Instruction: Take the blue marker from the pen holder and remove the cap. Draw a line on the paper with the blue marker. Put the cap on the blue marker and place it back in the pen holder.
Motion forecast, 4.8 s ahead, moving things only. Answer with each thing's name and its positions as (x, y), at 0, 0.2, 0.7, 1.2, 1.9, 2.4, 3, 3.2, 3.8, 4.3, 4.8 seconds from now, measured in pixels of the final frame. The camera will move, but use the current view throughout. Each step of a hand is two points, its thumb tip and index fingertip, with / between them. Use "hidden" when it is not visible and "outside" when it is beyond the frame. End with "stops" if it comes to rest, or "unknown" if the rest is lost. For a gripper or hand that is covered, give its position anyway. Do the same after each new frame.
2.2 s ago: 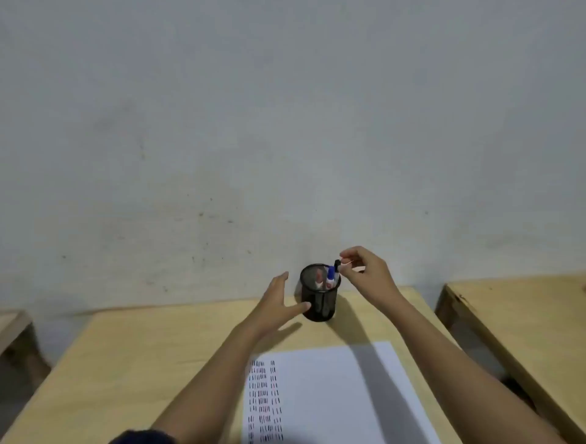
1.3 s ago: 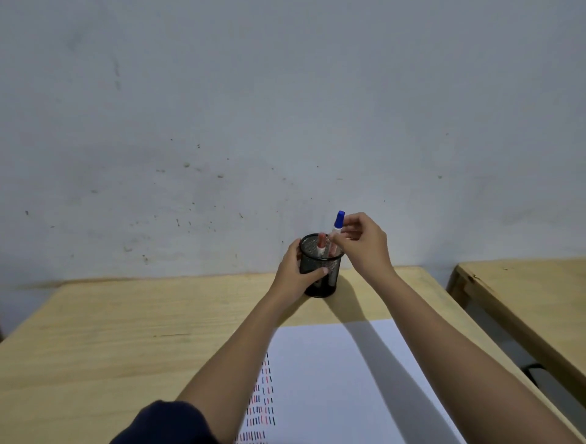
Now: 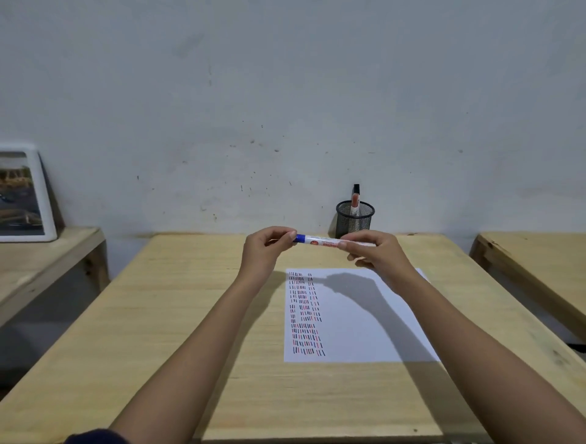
blue marker: (330, 243) (335, 236) (342, 235) (347, 242) (338, 248) (336, 247) (357, 216) (368, 216) (361, 231) (357, 233) (330, 236)
blue marker cap: (299, 238) (303, 242) (260, 258) (273, 264) (273, 263) (273, 263) (273, 263) (279, 245) (317, 238) (314, 237) (306, 209)
left hand: (293, 234)/(297, 232) (300, 242)/(303, 238) (269, 259)/(270, 263) (283, 263)/(271, 250) (293, 292)/(271, 268) (293, 292)/(271, 269) (290, 241)/(272, 217) (286, 245)/(284, 247) (319, 240)/(318, 234) (318, 239)/(319, 233) (314, 213)/(312, 204)
right hand: (339, 245)/(340, 242) (340, 234)/(341, 233) (337, 232)/(335, 233) (324, 246)/(332, 240) (317, 258)/(323, 257) (317, 259)/(322, 259) (333, 216)/(334, 216) (344, 216)/(343, 218) (335, 231)/(336, 230) (331, 235)/(332, 231) (338, 255)/(336, 244)

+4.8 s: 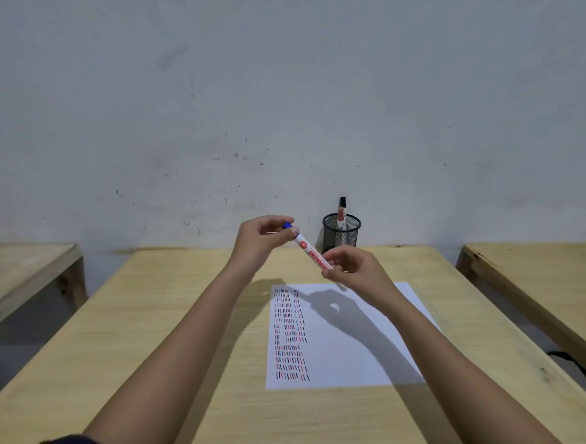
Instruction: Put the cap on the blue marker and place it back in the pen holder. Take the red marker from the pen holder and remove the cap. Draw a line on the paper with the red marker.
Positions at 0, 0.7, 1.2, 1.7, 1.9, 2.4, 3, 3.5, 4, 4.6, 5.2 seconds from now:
blue marker: (314, 254) (365, 204) (353, 227) (330, 229) stops
blue marker cap: (287, 227) (375, 188) (355, 215) (323, 214) stops
red marker: (340, 225) (340, 225) (340, 225) (350, 203) (353, 186) (354, 195) (339, 212) (340, 232) (333, 236) (330, 253) (329, 265)
red marker cap: (341, 213) (341, 213) (341, 213) (353, 191) (361, 168) (345, 183) (305, 205) (298, 230) (251, 258) (252, 270) (252, 280)
left hand: (297, 230)/(296, 220) (346, 245)/(334, 225) (350, 246)/(338, 224) (357, 229)/(343, 216) (352, 233)/(339, 226) (338, 171)/(344, 179) (301, 197)/(305, 197) (293, 225)/(297, 226) (249, 254)/(253, 257) (263, 275)/(250, 258) (296, 322)/(278, 288)
right hand: (322, 273)/(320, 262) (357, 210)/(363, 204) (350, 226)/(348, 221) (342, 203)/(348, 202) (347, 184)/(352, 181) (346, 196)/(345, 187) (346, 222)/(346, 211) (321, 226)/(324, 225) (318, 236)/(318, 230) (312, 254)/(313, 254) (307, 274)/(315, 272)

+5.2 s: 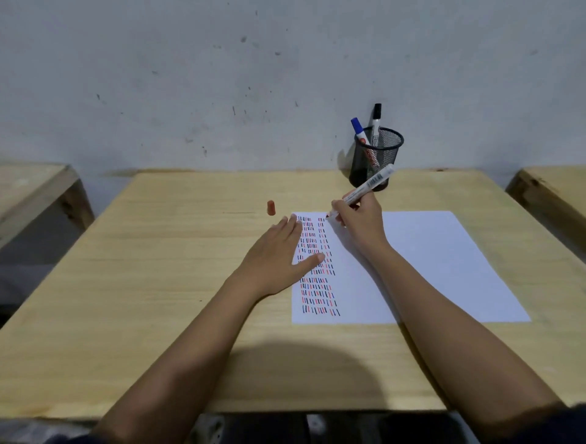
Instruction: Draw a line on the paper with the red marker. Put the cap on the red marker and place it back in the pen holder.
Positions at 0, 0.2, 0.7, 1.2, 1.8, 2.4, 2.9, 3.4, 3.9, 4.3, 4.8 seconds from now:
red marker: (363, 189) (361, 190) (360, 189) (375, 190) (388, 168) (421, 152) (431, 167) (397, 167) (412, 142) (425, 97) (387, 123)
red marker cap: (271, 208) (271, 208) (271, 208) (271, 208) (302, 177) (346, 165) (357, 174) (331, 150) (399, 103) (440, 73) (384, 101)
left hand: (322, 254)/(300, 215) (322, 254)/(300, 216) (322, 254)/(300, 216) (312, 239)/(292, 202) (303, 178)/(303, 175) (342, 164)/(345, 160) (356, 173)/(356, 168) (331, 146)/(326, 136) (377, 106)/(371, 107) (372, 166)/(361, 153) (382, 170)/(372, 150)
right hand: (335, 200)/(344, 198) (333, 202)/(343, 199) (332, 202)/(340, 200) (345, 194)/(355, 193) (352, 166)/(355, 161) (370, 155)/(374, 153) (368, 172)/(384, 171) (400, 177)/(403, 166) (400, 154)/(408, 138) (408, 111)/(418, 104) (380, 136)/(382, 128)

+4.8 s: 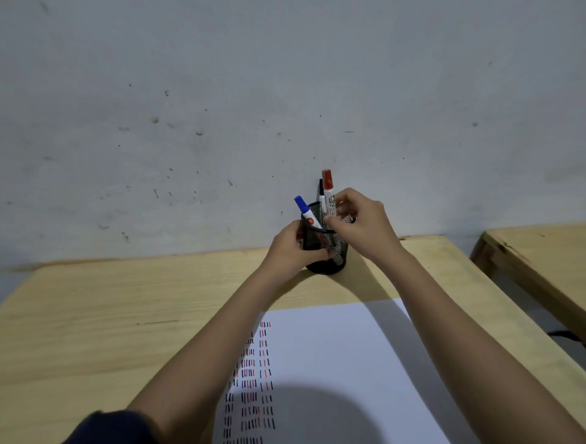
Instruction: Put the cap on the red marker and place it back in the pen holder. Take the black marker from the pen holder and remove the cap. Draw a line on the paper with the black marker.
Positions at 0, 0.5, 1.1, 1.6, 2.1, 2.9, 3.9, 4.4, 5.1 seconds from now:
red marker: (331, 207) (325, 225) (311, 230) stops
red marker cap: (327, 179) (324, 201) (302, 198) stops
black marker: (323, 208) (323, 208) (321, 214) (345, 182) (340, 245) (259, 313) (296, 280) (339, 280) (310, 291)
black marker cap: (321, 187) (321, 187) (320, 187) (353, 151) (328, 226) (194, 296) (192, 294) (214, 311) (206, 327)
left hand: (335, 253)/(322, 229) (335, 251)/(321, 228) (332, 252)/(316, 228) (325, 249)/(311, 251) (324, 212)/(317, 208) (180, 293)/(186, 290) (183, 283)/(192, 292) (224, 315)/(216, 312) (237, 386)/(197, 329)
right hand: (328, 217)/(329, 207) (316, 218)/(319, 212) (317, 201)/(320, 199) (346, 167)/(351, 158) (332, 245)/(328, 229) (273, 324)/(279, 312) (261, 285)/(269, 267) (311, 281)/(309, 285) (280, 305)/(288, 299)

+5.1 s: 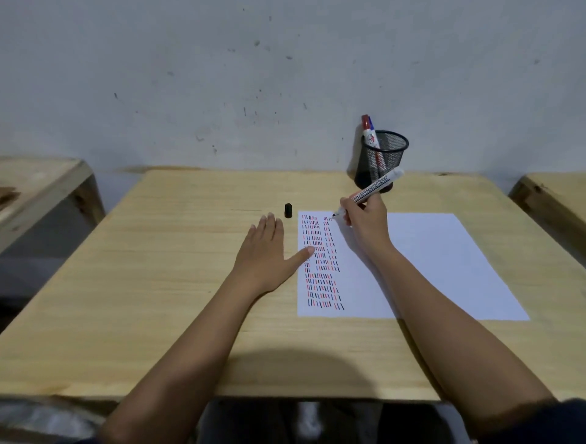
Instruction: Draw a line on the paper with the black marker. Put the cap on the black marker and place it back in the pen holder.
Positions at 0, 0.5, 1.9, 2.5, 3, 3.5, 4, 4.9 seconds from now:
black marker: (369, 191) (367, 191) (414, 169) (414, 170) (384, 165) (399, 140) (404, 127) (385, 145)
black marker cap: (287, 211) (287, 211) (342, 175) (357, 182) (336, 151) (397, 93) (413, 98) (379, 117)
left hand: (311, 248)/(277, 215) (311, 249)/(278, 215) (338, 179)/(338, 175) (351, 183)/(355, 180) (330, 146)/(335, 142) (379, 109)/(380, 116) (391, 170)/(382, 149) (386, 169)/(375, 153)
right hand: (344, 200)/(351, 196) (341, 199)/(349, 201) (376, 162)/(379, 163) (366, 172)/(373, 171) (392, 169)/(394, 163) (393, 150)/(397, 139) (399, 129)/(399, 124) (392, 138)/(386, 131)

